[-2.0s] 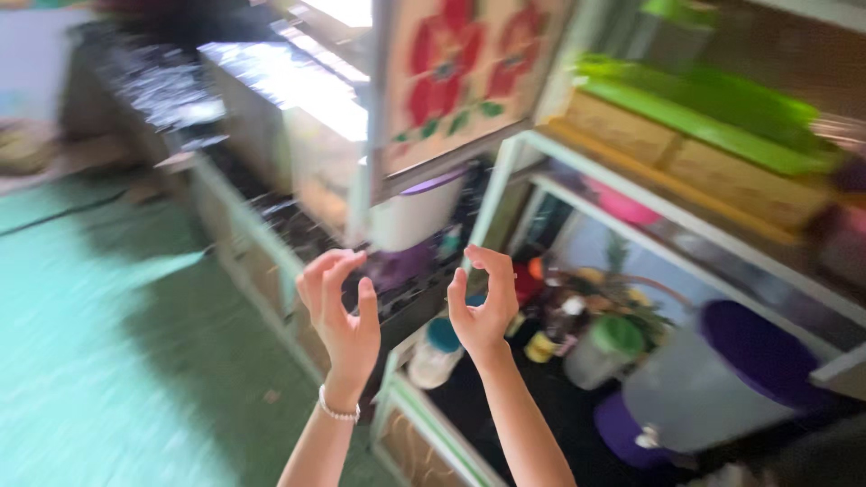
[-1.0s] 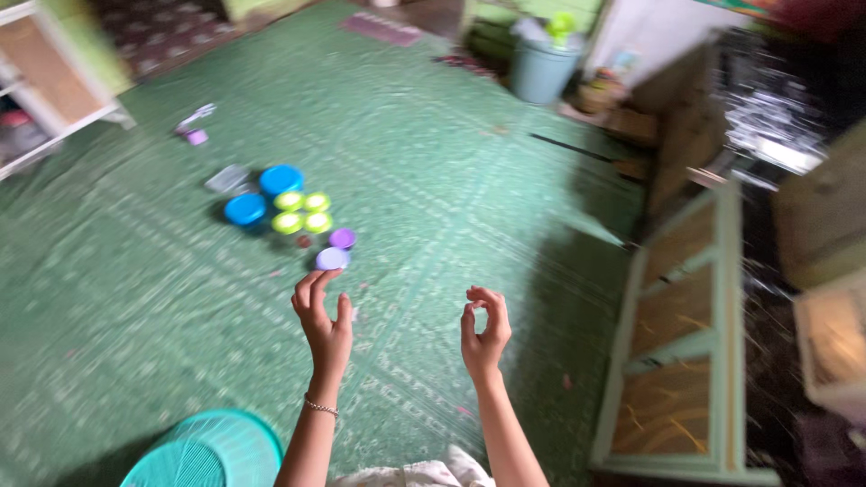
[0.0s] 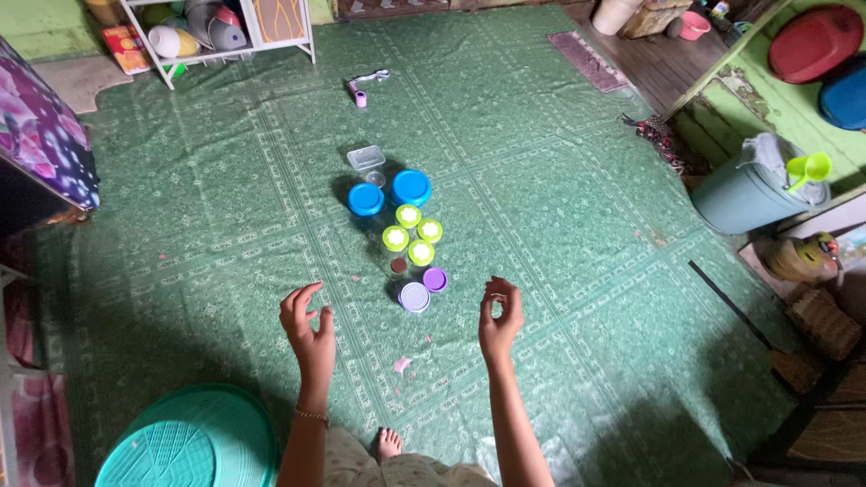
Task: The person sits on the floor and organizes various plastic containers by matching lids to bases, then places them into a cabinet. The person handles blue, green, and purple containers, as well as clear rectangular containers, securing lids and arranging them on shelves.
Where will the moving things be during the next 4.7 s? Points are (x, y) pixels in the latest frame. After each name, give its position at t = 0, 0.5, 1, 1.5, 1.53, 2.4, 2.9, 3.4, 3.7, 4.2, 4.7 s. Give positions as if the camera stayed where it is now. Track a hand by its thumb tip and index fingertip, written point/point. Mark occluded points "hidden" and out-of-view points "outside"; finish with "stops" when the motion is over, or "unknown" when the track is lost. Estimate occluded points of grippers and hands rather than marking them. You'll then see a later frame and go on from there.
clear jar with green flower lid: (395, 239) (395, 239) (395, 239) (395, 239) (395, 239) (405, 221) (410, 205) (437, 169) (435, 170) (442, 248) (433, 440)
left hand: (329, 310)/(321, 287) (314, 203)/(308, 179) (350, 200)/(363, 184) (376, 206)/(382, 193) (380, 202)/(383, 190) (404, 199)/(395, 203) (406, 192)/(393, 178) (420, 183)/(412, 126) (417, 175)/(411, 112) (400, 232)/(442, 191) (382, 413)/(462, 392)
right hand: (487, 296)/(490, 287) (436, 221)/(440, 207) (399, 214)/(417, 196) (403, 212)/(424, 206) (405, 211)/(425, 205) (409, 210)/(419, 201) (413, 199)/(430, 187) (443, 155)/(469, 142) (439, 158)/(472, 151) (391, 231)/(450, 238) (379, 388)/(415, 483)

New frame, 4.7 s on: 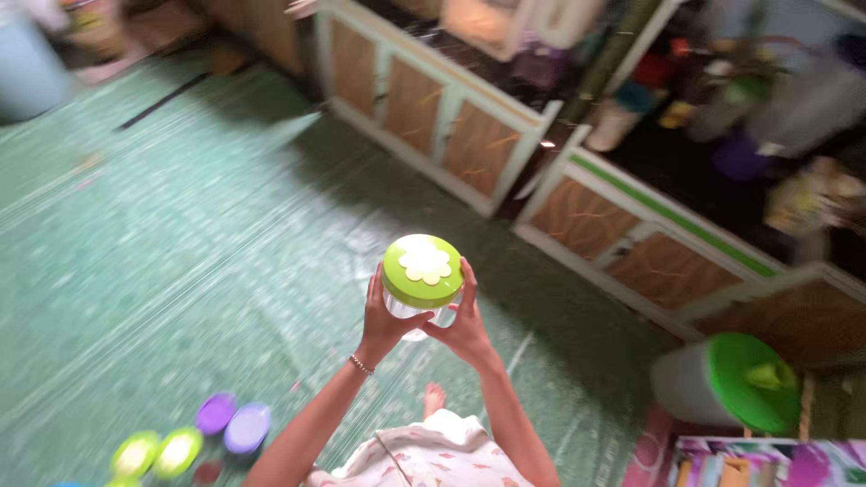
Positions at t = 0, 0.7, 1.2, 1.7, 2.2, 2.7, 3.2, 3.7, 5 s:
clear jar with green flower lid: (421, 279) (656, 205) (727, 122) (856, 36) outside outside outside outside outside
left hand: (430, 315)/(384, 259) (648, 234)/(637, 174) (714, 141)/(717, 97) (817, 67)/(832, 10) outside outside outside outside outside
right hand: (415, 325)/(463, 260) (629, 237)/(695, 212) (691, 149)/(750, 136) (792, 70)/outside outside outside outside outside outside

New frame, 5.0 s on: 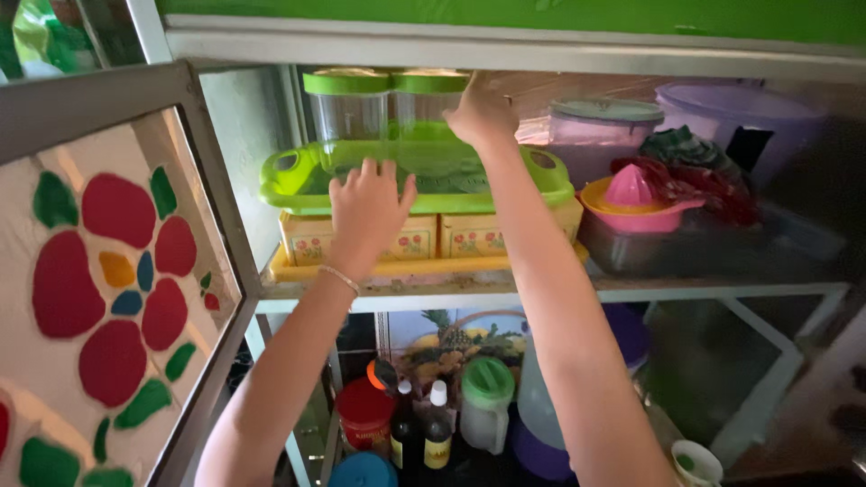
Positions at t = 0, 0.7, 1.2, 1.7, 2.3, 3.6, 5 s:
clear jar with green flower lid: (430, 116) (448, 138) hidden hidden hidden hidden hidden
left hand: (409, 179)/(386, 177) (385, 372)/(381, 338) outside unknown
right hand: (444, 114)/(488, 60) (428, 281)/(446, 261) outside outside unknown

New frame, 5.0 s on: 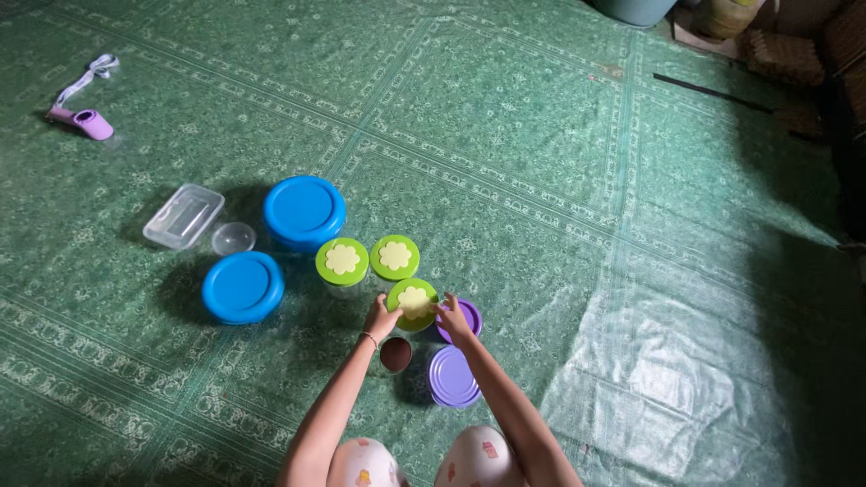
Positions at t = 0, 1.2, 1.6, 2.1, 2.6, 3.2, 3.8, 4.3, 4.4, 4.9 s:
clear jar with green flower lid: (413, 306) (485, 343) (579, 457) outside outside hidden hidden hidden hidden hidden
left hand: (410, 303)/(387, 283) (484, 397)/(412, 314) outside outside outside unknown
right hand: (426, 295)/(440, 280) (512, 365)/(536, 323) outside/(687, 452) outside unknown

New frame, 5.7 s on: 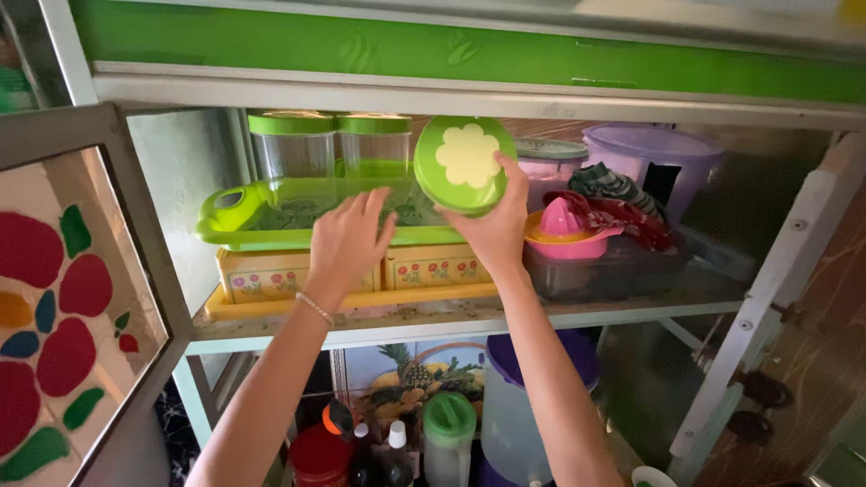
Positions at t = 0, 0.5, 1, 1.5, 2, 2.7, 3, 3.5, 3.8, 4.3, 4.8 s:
clear jar with green flower lid: (464, 168) (440, 163) (433, 160) (438, 164) (436, 164) (436, 164) hidden hidden hidden hidden hidden
left hand: (401, 214)/(387, 188) (415, 241)/(395, 212) (414, 242)/(393, 220) (414, 244)/(390, 225) (383, 244)/(377, 204) outside outside unknown
right hand: (442, 204)/(499, 156) (425, 148)/(490, 125) (411, 145)/(468, 105) (424, 153)/(472, 107) (445, 171)/(476, 126) (333, 405)/(346, 382) outside unknown

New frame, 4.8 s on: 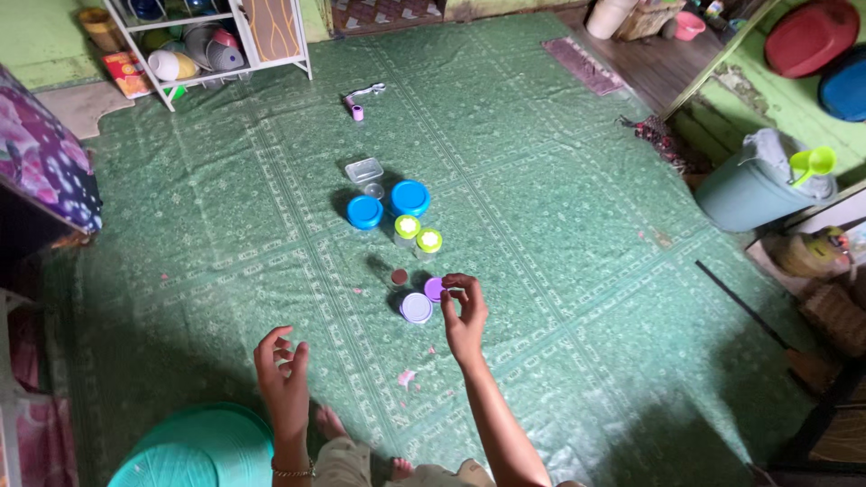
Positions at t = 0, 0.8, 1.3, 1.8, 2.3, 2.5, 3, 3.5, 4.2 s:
clear jar with green flower lid: (429, 242) (429, 242) (429, 242) (429, 242) (429, 242) (438, 236) (439, 224) (436, 166) (438, 145)
left hand: (305, 346)/(291, 331) (335, 173)/(333, 161) (375, 189)/(385, 174) (405, 223)/(427, 210) (420, 242)/(447, 219) (422, 244)/(446, 218) (425, 230)/(445, 201) (421, 169)/(436, 125) (411, 141)/(449, 93)
right hand: (443, 293)/(448, 281) (429, 197)/(435, 189) (450, 221)/(458, 214) (437, 241)/(460, 231) (428, 241)/(461, 228) (427, 241)/(458, 228) (429, 228)/(460, 218) (424, 186)/(459, 174) (416, 164)/(466, 163)

